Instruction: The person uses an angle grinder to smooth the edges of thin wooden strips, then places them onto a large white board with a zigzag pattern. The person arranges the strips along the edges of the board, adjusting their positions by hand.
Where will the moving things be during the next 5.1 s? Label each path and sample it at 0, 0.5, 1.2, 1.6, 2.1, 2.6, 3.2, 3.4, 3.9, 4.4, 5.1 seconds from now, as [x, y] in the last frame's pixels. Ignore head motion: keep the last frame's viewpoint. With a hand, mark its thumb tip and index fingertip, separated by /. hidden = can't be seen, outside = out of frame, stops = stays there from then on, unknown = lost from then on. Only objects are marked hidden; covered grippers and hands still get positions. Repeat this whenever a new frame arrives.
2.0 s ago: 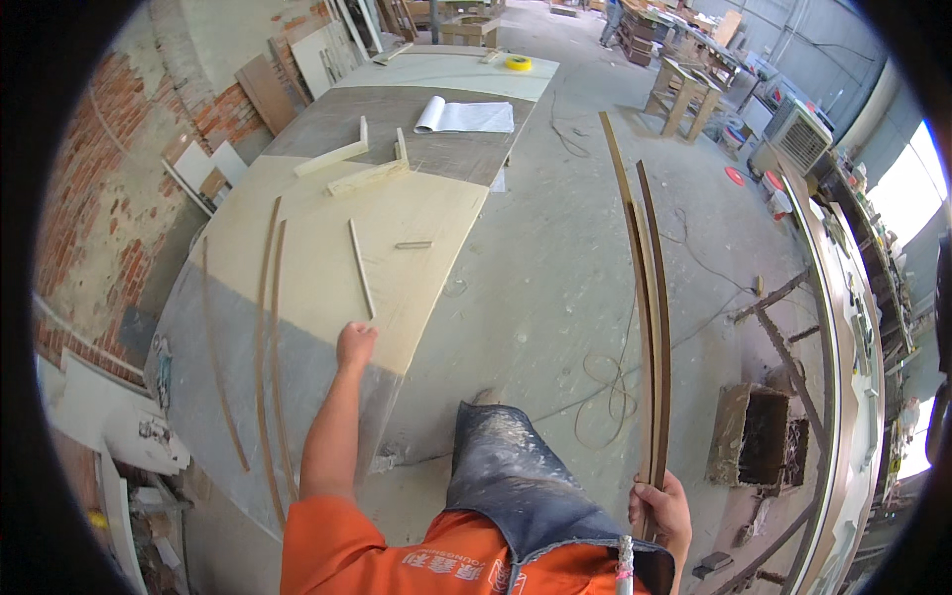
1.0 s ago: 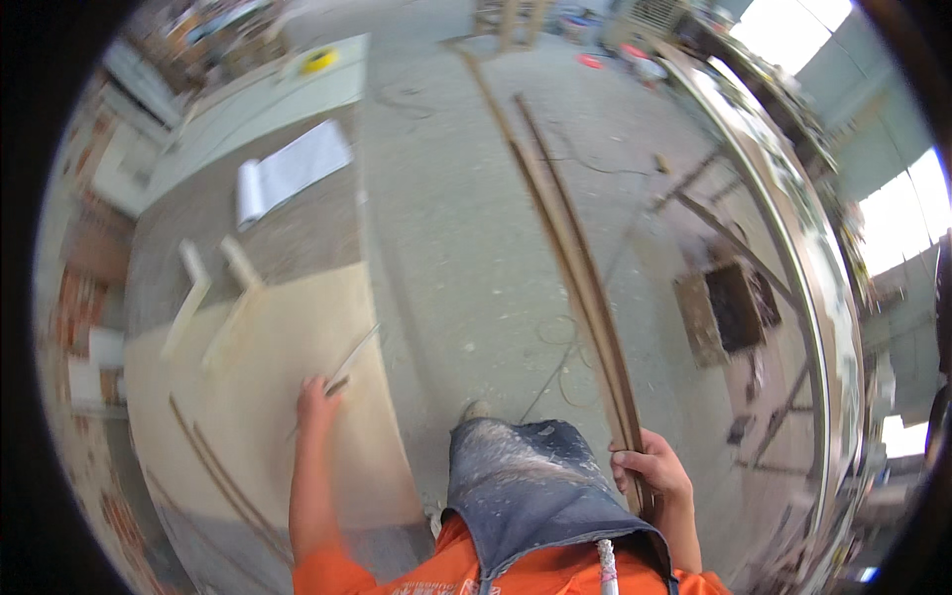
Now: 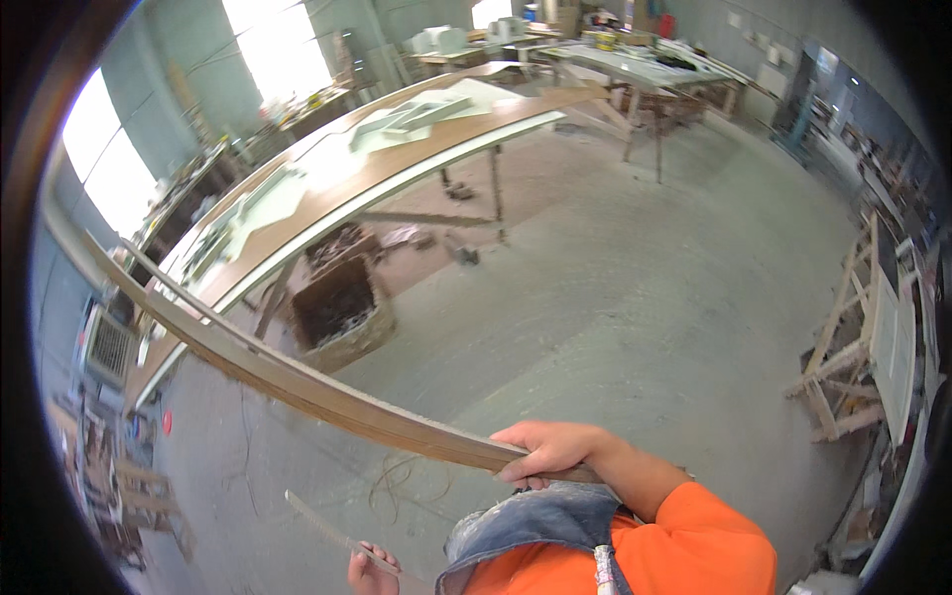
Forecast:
bundle of long thin wooden strips: [320, 394] [591, 160] [732, 98] [713, 46] [668, 26] [616, 18] [553, 15] [531, 17] [498, 22] [469, 34] [455, 37]
short wooden strip: [357, 547] [475, 300] [604, 135] [606, 109] [594, 78] [586, 70] [561, 63] [555, 60] [532, 62] [531, 70] [524, 71]
small wooden offcut: [458, 507] [478, 298] [579, 147] [606, 107] [597, 77] [589, 67] [563, 59] [556, 55] [533, 56] [530, 65] [524, 66]
left hand: [358, 556]/[364, 547] [465, 317]/[473, 318] [598, 144]/[596, 147] [601, 119]/[599, 122] [594, 90]/[592, 92] [588, 82]/[585, 84] [567, 75]/[566, 77] [562, 70]/[561, 73] [540, 70]/[540, 73] [537, 76]/[536, 80] [530, 75]/[529, 77]
right hand: [504, 478]/[495, 473] [666, 284]/[657, 286] [738, 147]/[737, 151] [709, 78]/[708, 82] [658, 40]/[657, 39] [608, 27]/[608, 28] [549, 22]/[548, 21] [528, 25]/[526, 23] [495, 26]/[493, 26] [468, 41]/[467, 41] [463, 49]/[460, 50]

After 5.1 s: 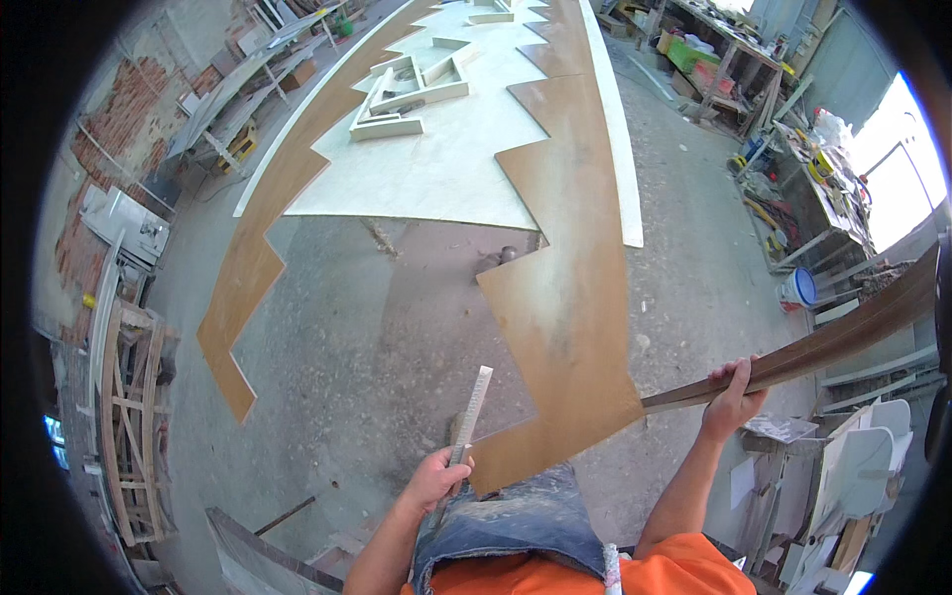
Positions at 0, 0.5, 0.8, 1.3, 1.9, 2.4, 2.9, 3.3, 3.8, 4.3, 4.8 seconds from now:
bundle of long thin wooden strips: [811, 353] [822, 343] [835, 346] [845, 304] [773, 323] [771, 105] [563, 67] [508, 115] [498, 138] [482, 137] [451, 153]
short wooden strip: [460, 446] [443, 446] [439, 438] [419, 442] [419, 446] [560, 255] [566, 190] [564, 178] [568, 168] [566, 148] [567, 147]
small wooden offcut: [463, 457] [445, 458] [441, 457] hidden hidden hidden hidden hidden hidden hidden [557, 189]
left hand: [469, 470]/[471, 466] [455, 465]/[458, 460] [447, 467]/[449, 462] [422, 464]/[423, 456] [436, 450]/[425, 454] [558, 278]/[544, 276] [559, 214]/[555, 214] [553, 192]/[550, 193] [560, 189]/[555, 190] [565, 171]/[557, 170] [570, 169]/[558, 167]
right hand: [745, 362]/[752, 357] [761, 355]/[768, 350] [773, 357]/[779, 353] [796, 315]/[800, 312] [809, 240]/[811, 234] [759, 165]/[759, 160] [686, 115]/[684, 115] [621, 79]/[621, 78] [568, 83]/[565, 82] [532, 78]/[527, 77] [489, 84]/[485, 87]

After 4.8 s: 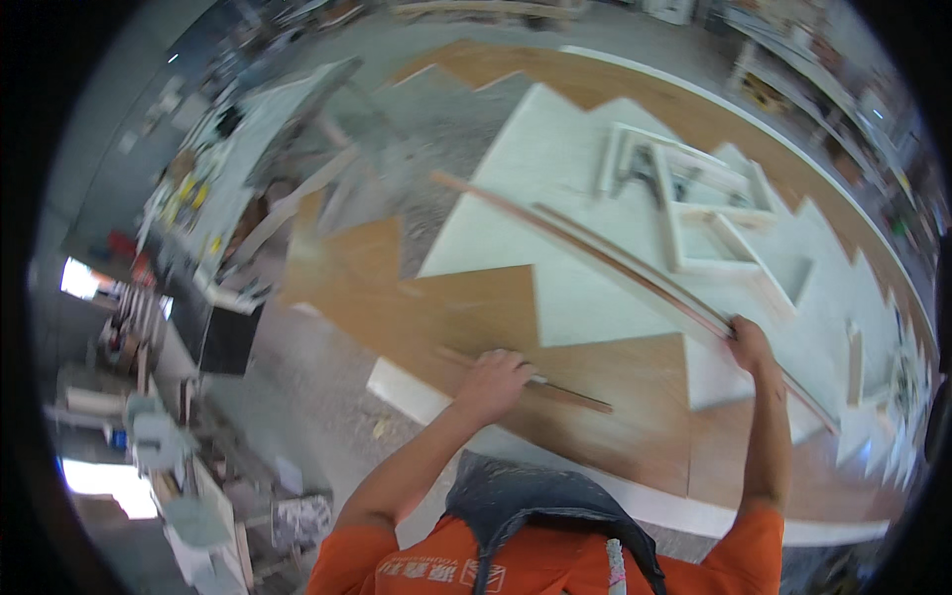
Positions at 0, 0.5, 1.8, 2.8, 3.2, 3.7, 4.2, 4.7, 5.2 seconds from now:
long thin wooden strip: hidden hidden hidden hidden [670, 276] [670, 276] [678, 302] [647, 309] [522, 371]
long thin brown wooden strip: hidden [670, 271] [702, 291] stops
short wooden strip: [524, 379] [529, 378] [305, 254] [300, 244] stops
small wooden offcut: [533, 378] [537, 375] [558, 386] [419, 322] [328, 286] [320, 280] stops
left hand: [520, 386]/[528, 372] [525, 387]/[533, 373] [312, 250]/[310, 251] [399, 331]/[403, 323] [321, 290]/[324, 282] [314, 291]/[316, 274] [380, 256]/[384, 229] [462, 217]/[477, 171] [411, 329]/[414, 310]
right hand: [732, 336]/[730, 331] [737, 326]/[736, 323] [619, 424]/[640, 404] [408, 347]/[416, 335] [530, 339]/[538, 328] [674, 316]/[683, 299] [686, 314]/[685, 303] [644, 320]/[652, 315] [571, 426]/[583, 418]

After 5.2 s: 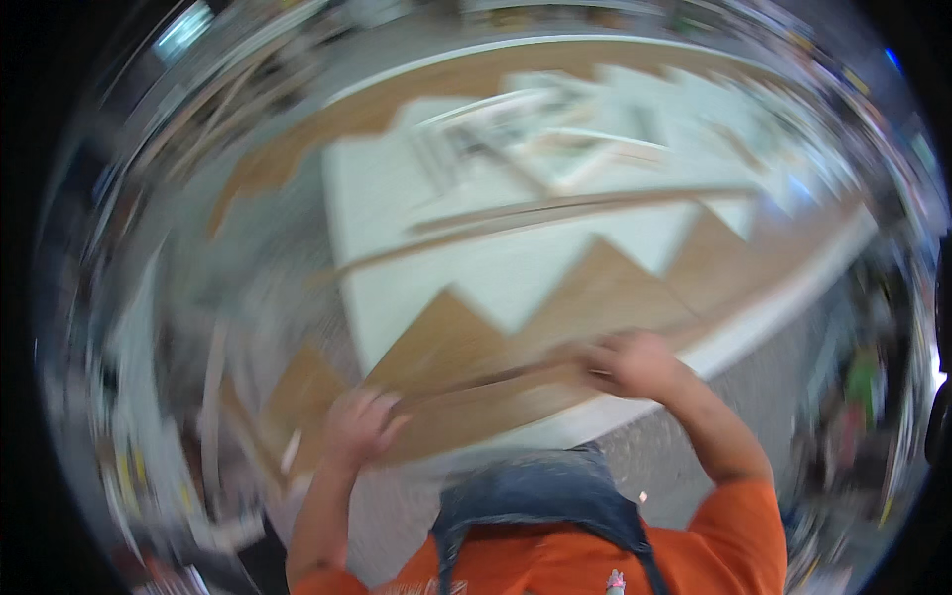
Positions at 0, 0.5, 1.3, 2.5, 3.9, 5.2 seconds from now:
long thin wooden strip: [513, 373] [525, 423] [559, 419] [608, 369] [607, 342] [607, 342]
left hand: [403, 418]/[392, 399] [421, 477]/[409, 465] [366, 480]/[350, 473] [343, 436]/[349, 442] [312, 444]/[317, 432] [320, 456]/[324, 442]
right hand: [594, 374]/[597, 360] [644, 399]/[639, 389] [593, 421]/[586, 409] [637, 357]/[633, 342] [693, 355]/[699, 340] [695, 351]/[700, 337]

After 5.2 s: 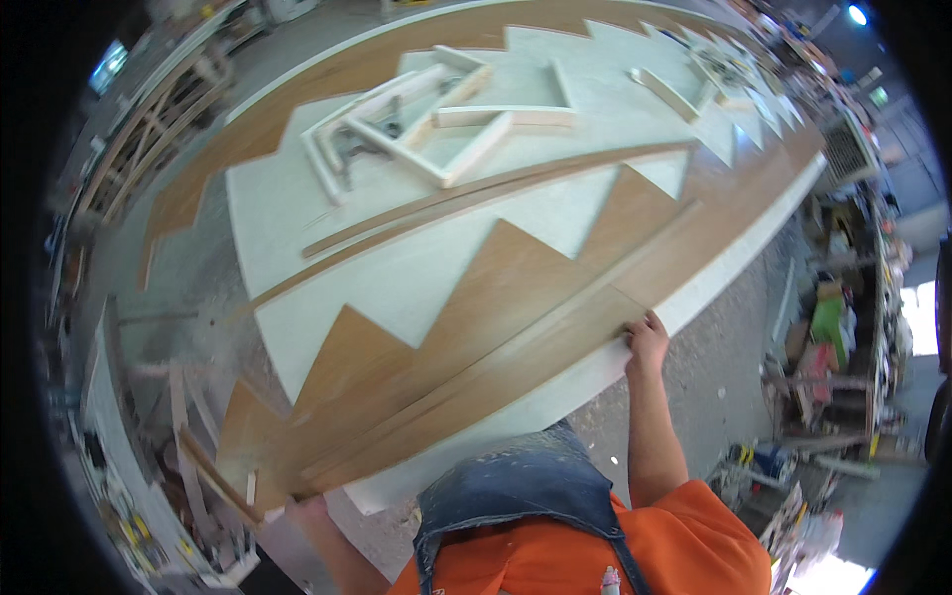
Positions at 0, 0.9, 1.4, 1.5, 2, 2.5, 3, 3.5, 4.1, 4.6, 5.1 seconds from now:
long thin brown wooden strip: [491, 181] [491, 181] [491, 181] [491, 181] [491, 181] [491, 181] [491, 181] [536, 174] [550, 146] [561, 372] [400, 470]
left hand: [285, 484]/[286, 469] [277, 475]/[280, 463] [275, 475]/[279, 465] [275, 475]/[279, 464] [276, 475]/[279, 466] [262, 494]/[257, 491] [385, 250]/[380, 229] [401, 221]/[407, 203] [396, 226]/[395, 215] [386, 346]/[405, 291] [165, 491]/[172, 492]
right hand: [631, 324]/[637, 306] [624, 329]/[632, 307] [623, 331]/[632, 309] [623, 331]/[632, 309] [621, 331]/[635, 309] [623, 330]/[636, 310] [619, 333]/[630, 315] [613, 351]/[628, 336] [619, 355]/[628, 338] [510, 440]/[487, 386] [627, 383]/[613, 377]

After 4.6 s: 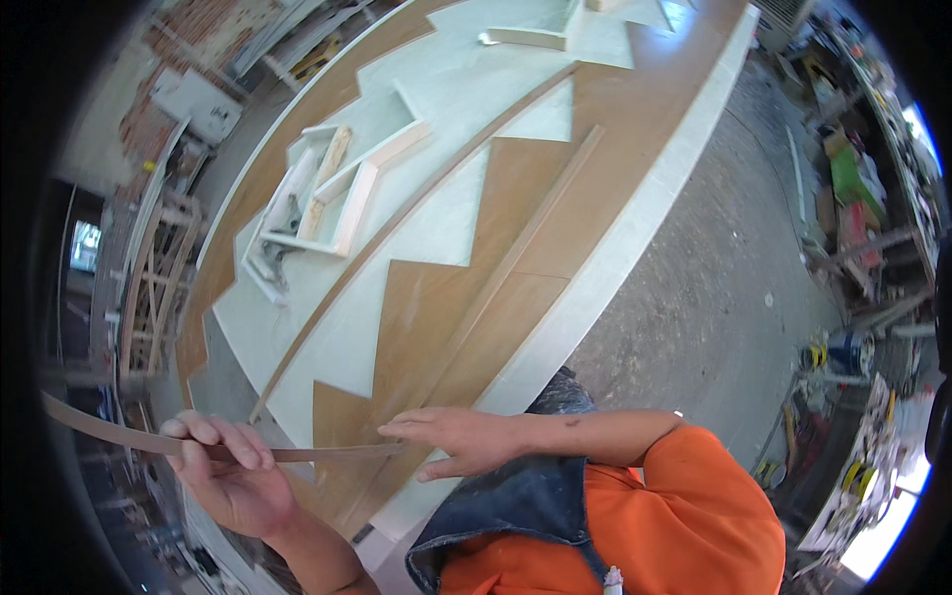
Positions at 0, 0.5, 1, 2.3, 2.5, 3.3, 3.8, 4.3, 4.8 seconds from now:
long thin brown wooden strip: [208, 451] [334, 518] [447, 487] [468, 428] [469, 430] [446, 459] [443, 458] [450, 455] [465, 422]
left hand: [190, 445]/[186, 421] [225, 556]/[229, 555] [355, 566]/[355, 563] [347, 543]/[349, 540] [347, 545]/[348, 541] [355, 542]/[351, 539] [358, 534]/[352, 531] [362, 540]/[361, 535] [391, 465]/[373, 448]
right hand: [426, 468]/[388, 427] [560, 372]/[548, 368] [631, 243]/[626, 237] [590, 284]/[594, 268] [589, 286]/[594, 270] [609, 268]/[606, 254] [621, 242]/[614, 228] [615, 259]/[614, 243] [620, 294]/[622, 277]

